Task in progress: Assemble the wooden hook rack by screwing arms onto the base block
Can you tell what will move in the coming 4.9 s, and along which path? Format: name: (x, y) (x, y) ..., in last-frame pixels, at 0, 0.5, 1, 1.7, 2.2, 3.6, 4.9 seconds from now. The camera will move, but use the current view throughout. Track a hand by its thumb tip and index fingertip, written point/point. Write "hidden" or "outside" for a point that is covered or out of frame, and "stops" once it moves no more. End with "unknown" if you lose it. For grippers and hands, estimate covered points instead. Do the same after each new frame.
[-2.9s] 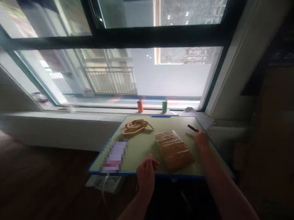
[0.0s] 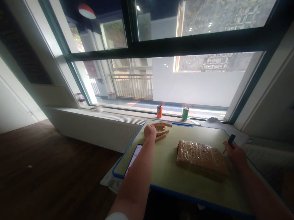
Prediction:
wooden hook arm: (161, 125) (183, 143) (184, 145) (185, 147) (182, 147) (185, 148) (185, 148)
left hand: (154, 124)/(156, 124) (176, 126)/(175, 128) unknown

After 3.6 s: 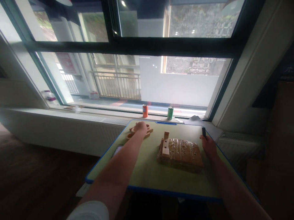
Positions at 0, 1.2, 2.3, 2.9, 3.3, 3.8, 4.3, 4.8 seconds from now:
black-handled screwdriver: (204, 134) (204, 134) (167, 123) (166, 132) (177, 129) (173, 133) stops
right hand: (202, 136)/(200, 139) (201, 136)/(199, 139) (163, 128)/(165, 129) (163, 135)/(166, 138) (170, 131)/(174, 136) (168, 135)/(168, 136) stops

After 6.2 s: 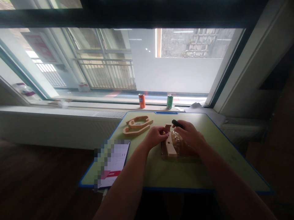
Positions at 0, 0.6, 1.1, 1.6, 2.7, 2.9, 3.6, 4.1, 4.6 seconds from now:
black-handled screwdriver: (177, 125) (175, 117) (172, 116) (171, 118) (172, 120) (172, 120) (176, 121) (175, 121) (173, 122)
right hand: (175, 129)/(174, 129) (174, 121)/(168, 110) (171, 116)/(168, 109) (169, 118)/(166, 111) (169, 119)/(172, 116) (170, 115)/(171, 114) (180, 113)/(175, 111) (180, 113)/(174, 110) (175, 114)/(172, 111)

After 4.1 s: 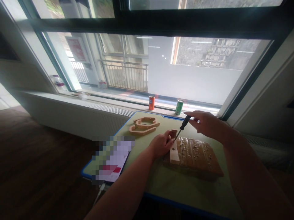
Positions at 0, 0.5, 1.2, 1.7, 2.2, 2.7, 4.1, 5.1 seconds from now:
right hand: (189, 119)/(183, 115) (184, 119)/(181, 116) (187, 117)/(183, 118) (188, 118)/(185, 117) (188, 122)/(186, 123) (187, 124)/(189, 126) (188, 123)/(182, 122) (185, 117)/(186, 122)

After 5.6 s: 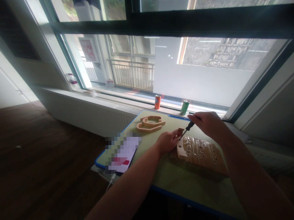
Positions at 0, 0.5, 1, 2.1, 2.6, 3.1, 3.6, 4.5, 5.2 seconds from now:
right hand: (189, 116)/(191, 122) (194, 117)/(189, 115) (189, 117)/(189, 118) (191, 118)/(190, 116) (190, 118)/(193, 120) (192, 117)/(188, 118) (191, 117)/(186, 116) stops

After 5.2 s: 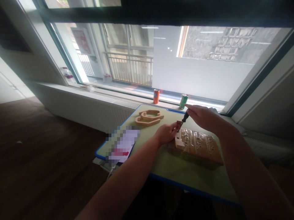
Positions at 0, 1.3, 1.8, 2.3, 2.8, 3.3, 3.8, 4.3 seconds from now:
right hand: (189, 111)/(183, 109) (185, 116)/(184, 110) (184, 116)/(185, 114) (187, 114)/(187, 114) (190, 114)/(186, 111) (186, 115)/(186, 112) (186, 115)/(187, 114) (185, 115)/(187, 114)

